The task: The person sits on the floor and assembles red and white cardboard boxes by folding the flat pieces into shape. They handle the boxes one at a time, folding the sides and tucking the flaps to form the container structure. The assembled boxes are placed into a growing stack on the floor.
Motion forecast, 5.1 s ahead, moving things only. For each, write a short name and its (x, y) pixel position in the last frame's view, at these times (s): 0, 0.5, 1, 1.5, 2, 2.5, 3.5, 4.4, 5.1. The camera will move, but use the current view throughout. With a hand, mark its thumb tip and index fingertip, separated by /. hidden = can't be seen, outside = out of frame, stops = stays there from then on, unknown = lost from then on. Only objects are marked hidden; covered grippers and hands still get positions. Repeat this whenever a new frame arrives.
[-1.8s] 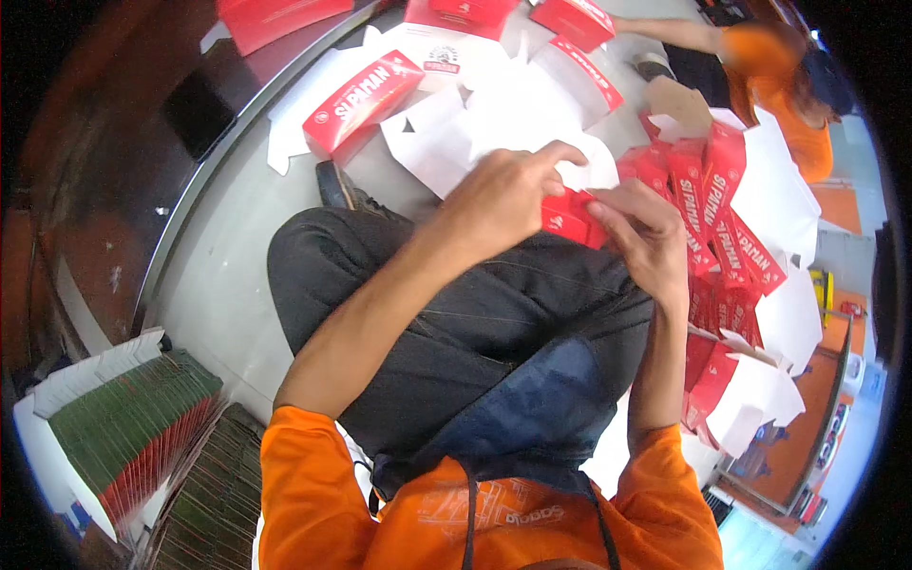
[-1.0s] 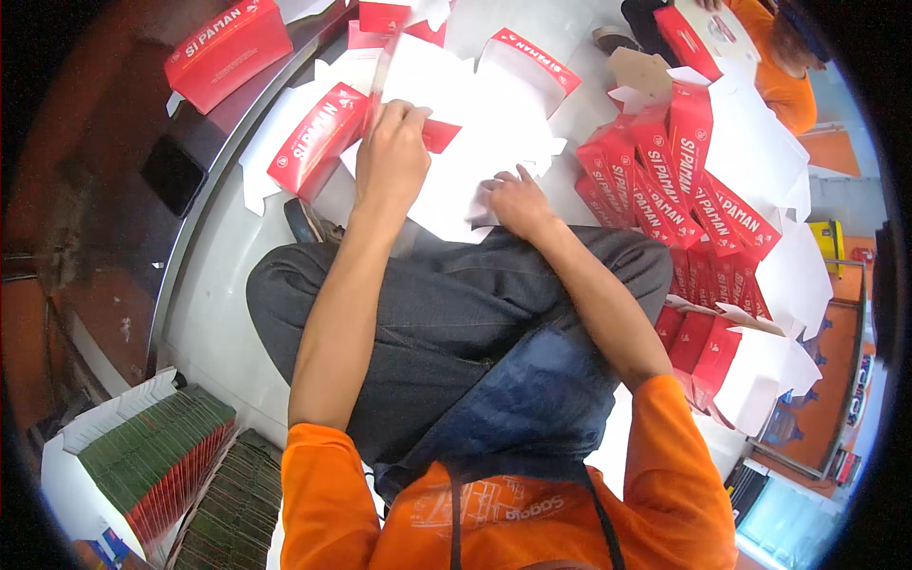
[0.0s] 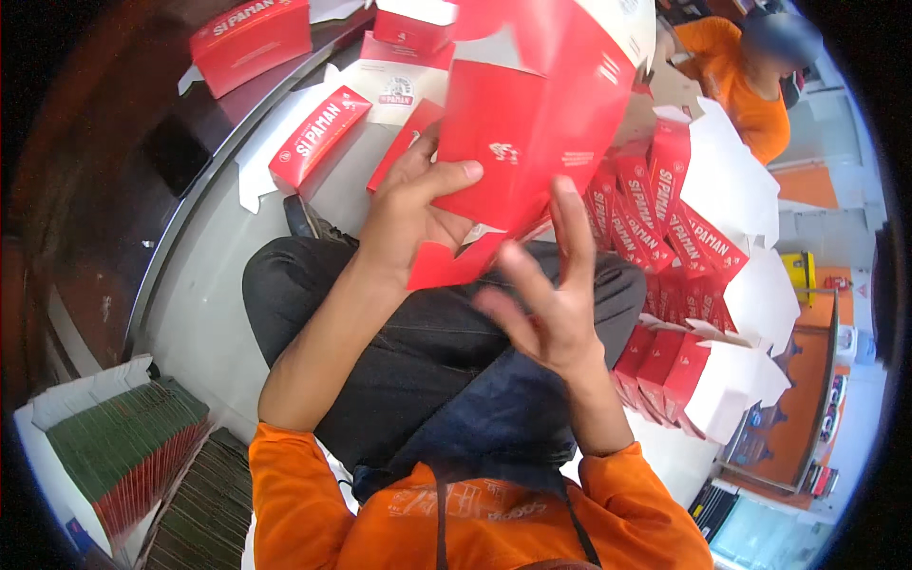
red and white cardboard box: (527, 121) (441, 136) (455, 144) (442, 144) (489, 179) (563, 242) (573, 264) (440, 188) (450, 202)
left hand: (468, 157)/(480, 118) (443, 146)/(456, 105) (490, 174)/(477, 120) (493, 174)/(482, 134) (530, 243)/(545, 211) (524, 254)/(541, 209) (555, 282)/(560, 244) (385, 126)/(416, 102) (441, 144)/(448, 119)
right hand: (473, 296)/(472, 258) (487, 268)/(485, 205) (509, 236)/(508, 172) (512, 226)/(510, 172) (593, 228)/(594, 180) (590, 247)/(596, 233) (607, 193)/(596, 172) (449, 257)/(407, 152) (454, 279)/(455, 188)

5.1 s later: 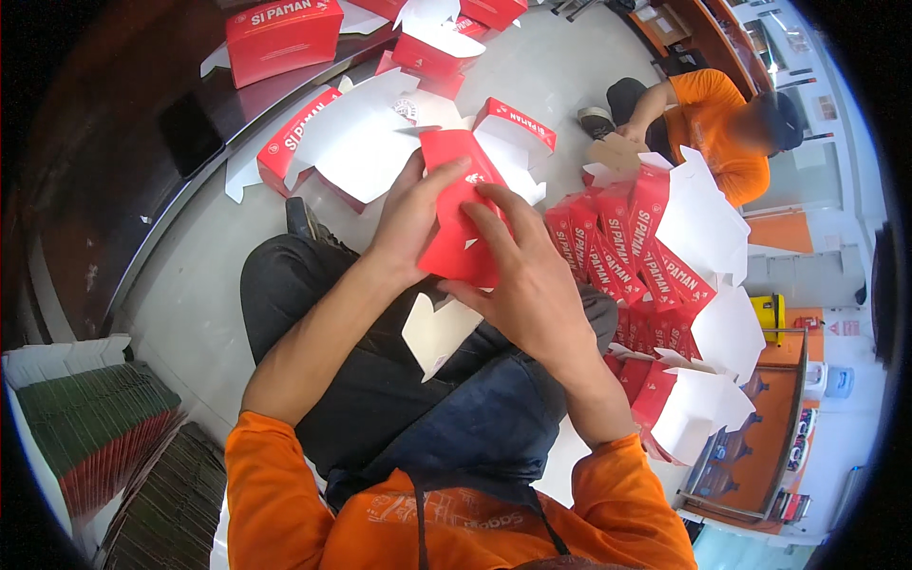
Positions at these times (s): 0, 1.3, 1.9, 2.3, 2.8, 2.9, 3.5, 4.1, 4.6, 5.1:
red and white cardboard box: (353, 142) (353, 142) (353, 142) (353, 142) (353, 142) (353, 142) (353, 142) (353, 142) (353, 142) (380, 178)
red and white cardboard box: (459, 221) (468, 219) (481, 207) (494, 214) (526, 289) (535, 286) (560, 299) (516, 274) (393, 125) (383, 149)
left hand: (460, 167)/(466, 146) (440, 140)/(453, 139) (493, 189)/(489, 164) (532, 221)/(531, 184) (511, 293)/(511, 273) (517, 290)/(515, 272) (536, 332)/(559, 324) (481, 304)/(520, 295) (316, 122)/(314, 103) (331, 131)/(329, 116)
right hand: (455, 290)/(469, 208) (480, 346)/(493, 283) (506, 249)/(523, 204) (546, 252)/(575, 199) (611, 288)/(609, 286) (622, 300)/(618, 300) (575, 355)/(584, 350) (511, 332)/(513, 316) (392, 185)/(383, 178) (361, 219)/(362, 221)

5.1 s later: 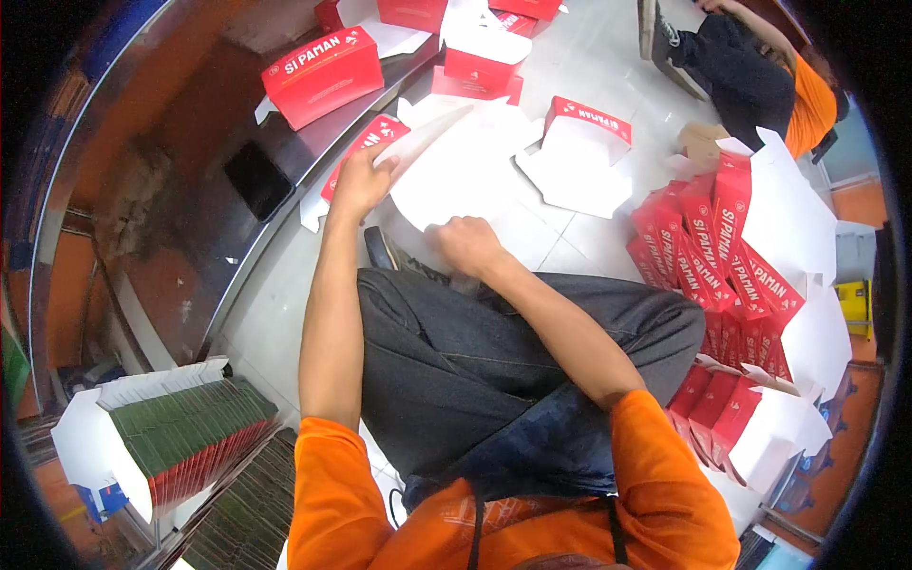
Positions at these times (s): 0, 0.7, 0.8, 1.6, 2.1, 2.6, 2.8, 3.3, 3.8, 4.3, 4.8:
red and white cardboard box: (470, 209) (503, 243) (498, 249) hidden hidden hidden hidden hidden hidden hidden hidden
red and white cardboard box: (449, 171) (504, 172) (484, 182) (516, 182) (522, 182) (525, 177) (525, 176) (527, 176) (530, 193) (549, 204) (553, 210)
left hand: (393, 162)/(389, 146) (391, 204)/(386, 202) (433, 229)/(420, 219) (461, 215)/(453, 190) (461, 216)/(455, 198) (461, 207)/(456, 201) (462, 212)/(457, 202) (477, 213)/(463, 197) (475, 211)/(452, 189) (501, 202)/(499, 190) (498, 197)/(499, 186)
right hand: (439, 241)/(441, 242) (558, 204)/(557, 203) (552, 205)/(554, 200) (569, 207)/(570, 188) (568, 207)/(576, 190) (570, 207)/(574, 194) (569, 206)/(577, 193) (497, 228)/(481, 189) (514, 246)/(483, 206) (505, 210)/(515, 203) (510, 209)/(511, 208)

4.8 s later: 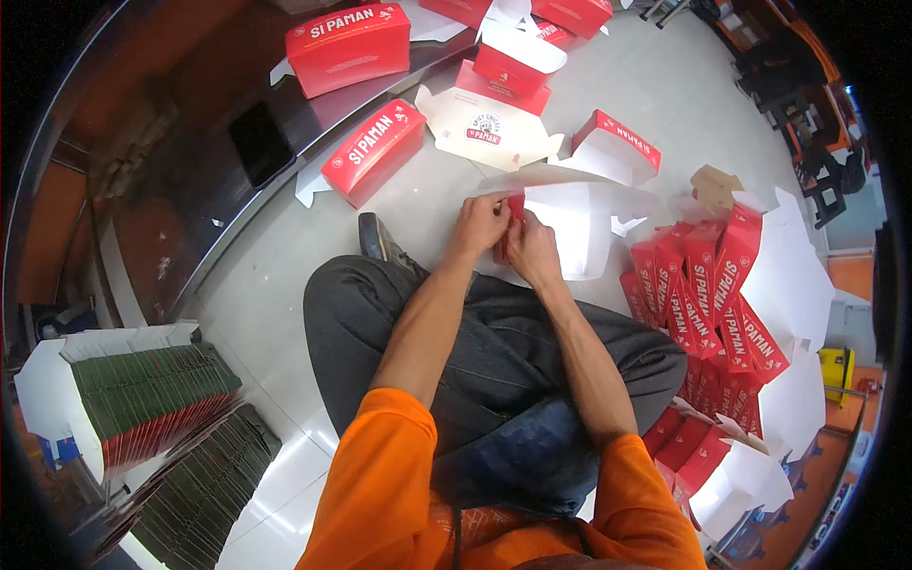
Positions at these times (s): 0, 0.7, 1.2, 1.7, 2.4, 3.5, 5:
red and white cardboard box: (559, 228) (549, 216) (528, 205) (520, 201) (510, 201) (480, 213) (479, 220)
red and white cardboard box: (616, 154) (616, 154) (616, 154) (624, 156) (617, 231) (550, 195) (530, 194)
left hand: (505, 204)/(508, 193) (498, 187)/(496, 184) (476, 186)/(470, 176) (470, 186)/(461, 178) (555, 201)/(570, 173) (474, 177)/(460, 169) (469, 219)/(466, 186)
right hand: (515, 219)/(516, 218) (592, 215)/(596, 216) (572, 205)/(577, 214) (645, 140)/(647, 132) (610, 238)/(610, 223) (580, 206)/(583, 209) (579, 195)/(582, 187)

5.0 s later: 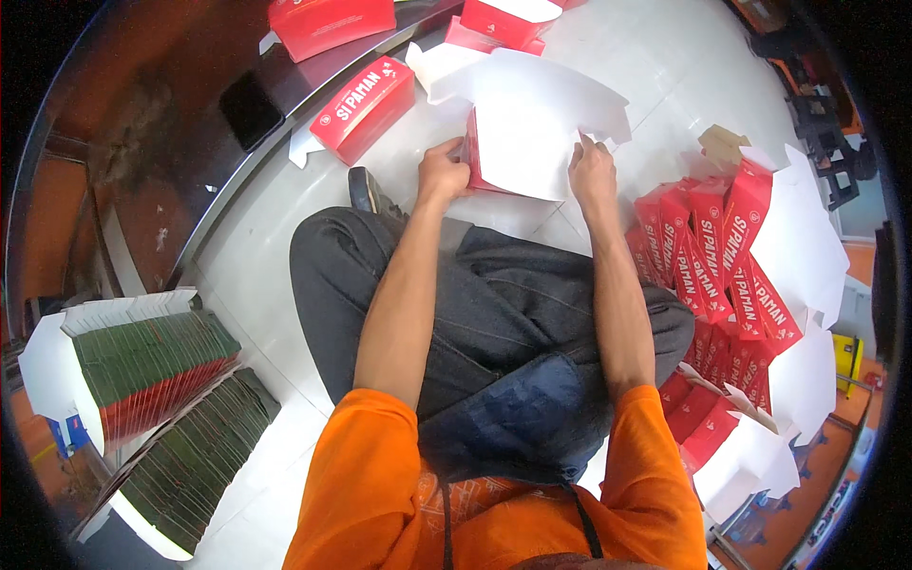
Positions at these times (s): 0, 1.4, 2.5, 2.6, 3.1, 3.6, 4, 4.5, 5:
red and white cardboard box: (524, 142) (547, 176) (575, 197) (573, 197) (558, 196) (502, 168) (446, 150) (447, 154) (438, 157)
left hand: (464, 172)/(462, 140) (494, 175)/(464, 149) (521, 177)/(510, 176) (515, 178)/(508, 176) (504, 172)/(503, 161) (464, 150)/(429, 136) (521, 156)/(499, 158) (519, 163)/(496, 170) (504, 161)/(475, 161)
right hand: (580, 147)/(583, 140) (493, 187)/(504, 148) (518, 169)/(525, 182) (519, 169)/(527, 184) (531, 186)/(535, 193) (546, 191)/(565, 179) (507, 185)/(510, 191) (509, 179)/(509, 191) (516, 168)/(509, 178)

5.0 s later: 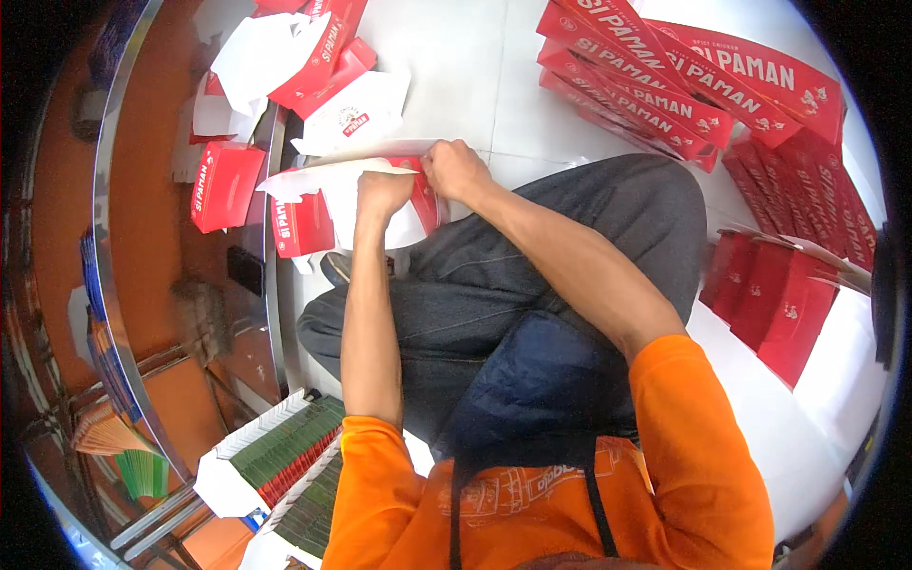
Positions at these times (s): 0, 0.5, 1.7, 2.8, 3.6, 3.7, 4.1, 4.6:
red and white cardboard box: (373, 199) (377, 199) (377, 197) (416, 152) (424, 149) (423, 147) (421, 143) (436, 128)
red and white cardboard box: (302, 224) (302, 224) (302, 224) (302, 224) (302, 224) (302, 224) (302, 224) (305, 205)
left hand: (410, 163)/(395, 180) (413, 170)/(409, 170) (424, 162)/(421, 176) (368, 174)/(374, 182) (374, 182)/(377, 181) (373, 180)/(377, 181) (384, 177)/(374, 172) (330, 215)/(292, 210)
right hand: (425, 158)/(434, 166) (429, 160)/(435, 169) (427, 165)/(438, 168) (463, 115)/(471, 114) (468, 119)/(475, 112) (467, 120)/(474, 113) (465, 108)/(474, 103) (478, 106)/(480, 84)

